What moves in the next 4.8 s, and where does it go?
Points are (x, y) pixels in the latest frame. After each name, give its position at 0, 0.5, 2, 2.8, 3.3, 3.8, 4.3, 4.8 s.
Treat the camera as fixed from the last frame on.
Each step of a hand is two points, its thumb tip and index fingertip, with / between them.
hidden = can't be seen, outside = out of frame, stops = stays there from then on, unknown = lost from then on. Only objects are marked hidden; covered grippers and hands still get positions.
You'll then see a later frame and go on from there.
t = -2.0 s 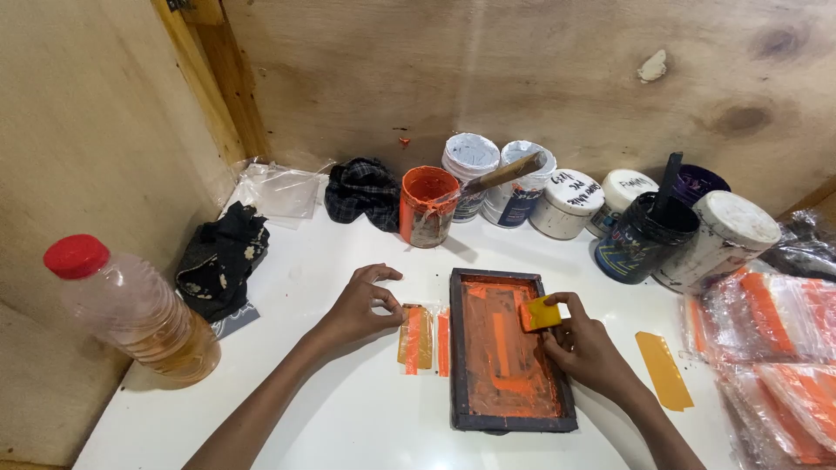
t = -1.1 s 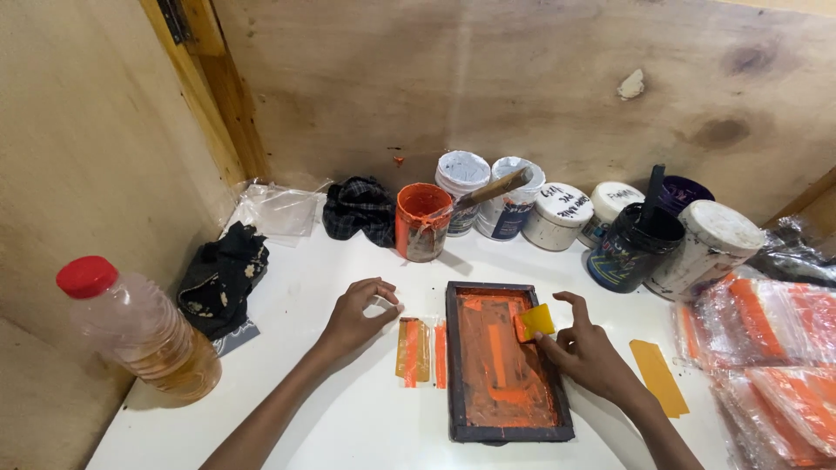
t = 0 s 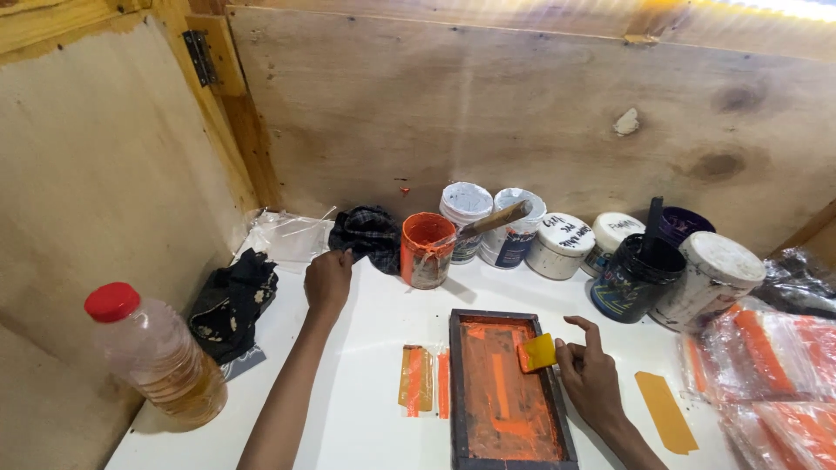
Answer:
small yellow squeegee: (537, 352) (537, 352) (537, 352) (535, 352) (508, 325) (489, 319) (483, 318) (481, 324)
left hand: (348, 252)/(346, 271) (344, 256)/(338, 261) (379, 294)/(395, 279) (460, 353)/(467, 308) (461, 360)/(461, 311) stops
right hand: (559, 345)/(564, 323) (559, 345)/(565, 323) (562, 341)/(566, 322) (545, 350)/(549, 328) (519, 319)/(516, 305) (499, 317)/(492, 310) (490, 320)/(489, 315) (486, 329)/(484, 326)

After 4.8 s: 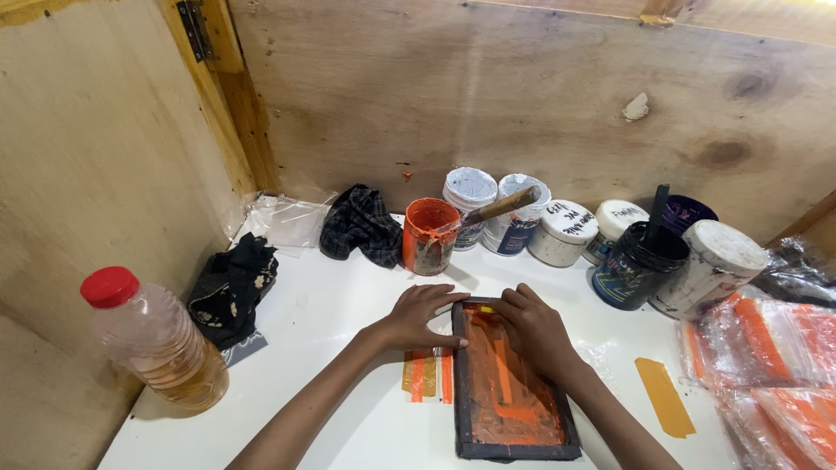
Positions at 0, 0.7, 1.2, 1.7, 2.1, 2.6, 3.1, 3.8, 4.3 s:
small yellow squeegee: (486, 311) (489, 325) (494, 340) (497, 349) (499, 360) (506, 387) (511, 410) (503, 311) (501, 327)
right hand: (492, 315)/(489, 313) (506, 329)/(498, 326) (511, 348)/(498, 333) (515, 357)/(502, 342) (516, 372)/(506, 354) (529, 395)/(511, 377) (529, 425)/(510, 404) (514, 315)/(507, 313) (513, 331)/(509, 328)

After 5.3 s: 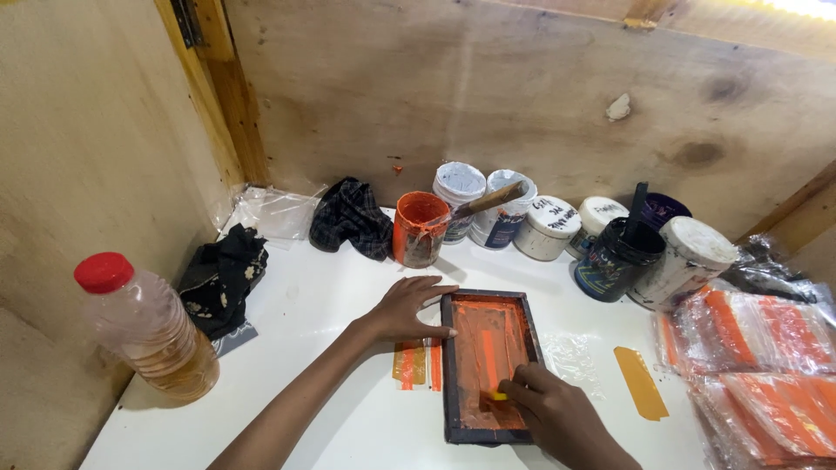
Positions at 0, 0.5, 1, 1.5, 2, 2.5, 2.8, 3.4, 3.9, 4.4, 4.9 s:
small yellow squeegee: (496, 396) (524, 327) (528, 337) (528, 337) (528, 335) (529, 335) (529, 335) (531, 334) (553, 323) (548, 321) (535, 330)
screen printing frame with orange ink: (498, 366) (498, 366) (498, 366) (499, 364) (500, 363) (501, 361) (501, 362) (505, 359) (538, 338) (523, 345) (507, 357)
clear plastic sheet with orange stripes: (426, 364) (426, 364) (427, 358) (428, 358) (429, 357) (430, 356) (430, 356) (431, 356) (436, 356) (421, 356) (416, 350)
left hand: (454, 336)/(458, 287) (406, 300)/(407, 297) (405, 312)/(403, 320) (400, 337)/(403, 313) (399, 338)/(404, 306) (402, 336)/(398, 336) (401, 337)/(397, 336) (402, 338)/(399, 339) (403, 329)/(396, 332) (386, 328)/(381, 333) (380, 325)/(377, 311)
right hand: (516, 399)/(501, 387) (535, 325)/(531, 311) (527, 347)/(528, 317) (532, 356)/(528, 321) (534, 355)/(530, 322) (533, 354)/(532, 320) (535, 354)/(531, 321) (535, 354)/(532, 321) (559, 337)/(552, 307) (555, 339)/(552, 306) (542, 349)/(539, 313)

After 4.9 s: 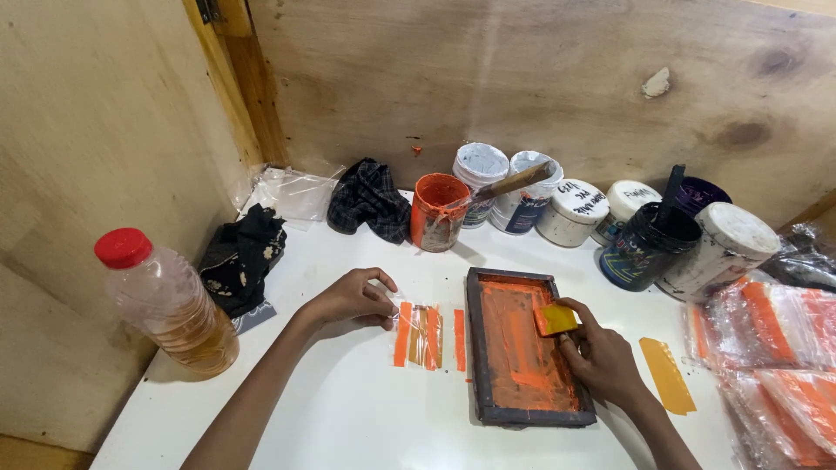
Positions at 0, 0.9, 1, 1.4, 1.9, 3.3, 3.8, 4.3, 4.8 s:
small yellow squeegee: (555, 319) (552, 321) (551, 321) (549, 321) (552, 320) (521, 359) (515, 318) (517, 308) (526, 306)
left hand: (396, 309)/(393, 295) (403, 294)/(389, 282) (412, 287)/(395, 271) (494, 413)/(484, 322) (495, 427)/(486, 330) stops
right hand: (562, 338)/(559, 302) (557, 341)/(557, 305) (558, 342)/(558, 303) (558, 327)/(570, 296) (567, 316)/(578, 288) (519, 357)/(524, 338) (515, 318)/(520, 302) (515, 305)/(524, 289) (524, 300)/(537, 294)

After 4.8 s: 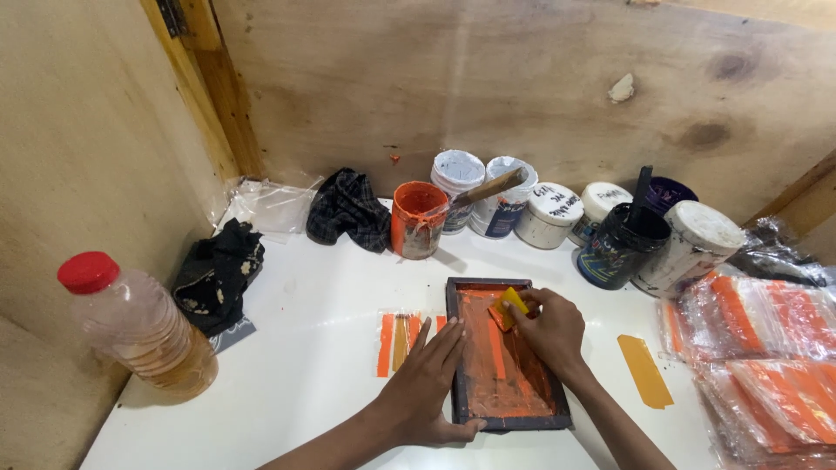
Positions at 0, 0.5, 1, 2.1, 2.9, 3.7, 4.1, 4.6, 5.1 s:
small yellow squeegee: (508, 308) (511, 293) (502, 286) (492, 296) (490, 297) (489, 296) (490, 317) (495, 357) (512, 368)
right hand: (505, 302)/(518, 296) (522, 291)/(519, 279) (510, 286)/(508, 273) (507, 298)/(493, 288) (496, 299)/(491, 297) (493, 302)/(491, 295) (508, 320)/(495, 316) (513, 358)/(495, 348) (520, 375)/(515, 359)

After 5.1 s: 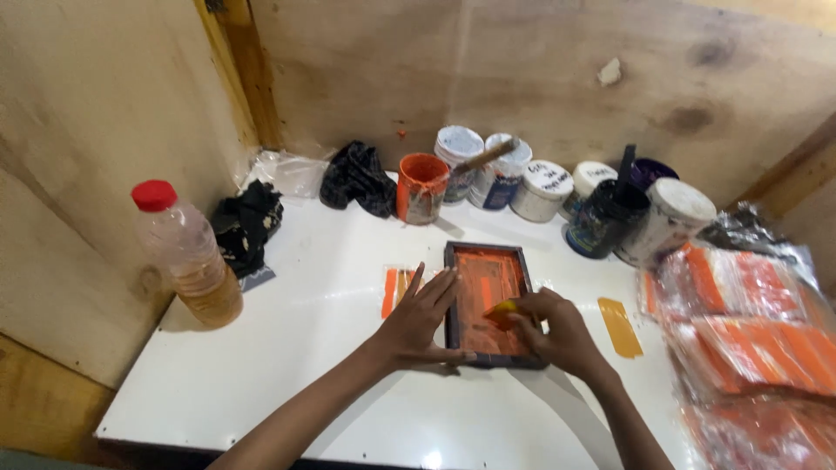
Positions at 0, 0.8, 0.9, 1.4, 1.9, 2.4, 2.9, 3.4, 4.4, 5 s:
small yellow squeegee: (502, 313) (524, 274) stops
left hand: (473, 358)/(464, 283) (380, 261)/(389, 262) (388, 268)/(386, 259) (387, 282)/(386, 252) (385, 284)/(382, 260) (384, 284)/(385, 255) (384, 285)/(385, 245) stops
right hand: (508, 319)/(504, 306) (531, 274)/(532, 256) (530, 275)/(533, 256) (529, 291)/(523, 260) (529, 294)/(517, 265) (528, 294)/(516, 277) (528, 294)/(522, 274) stops

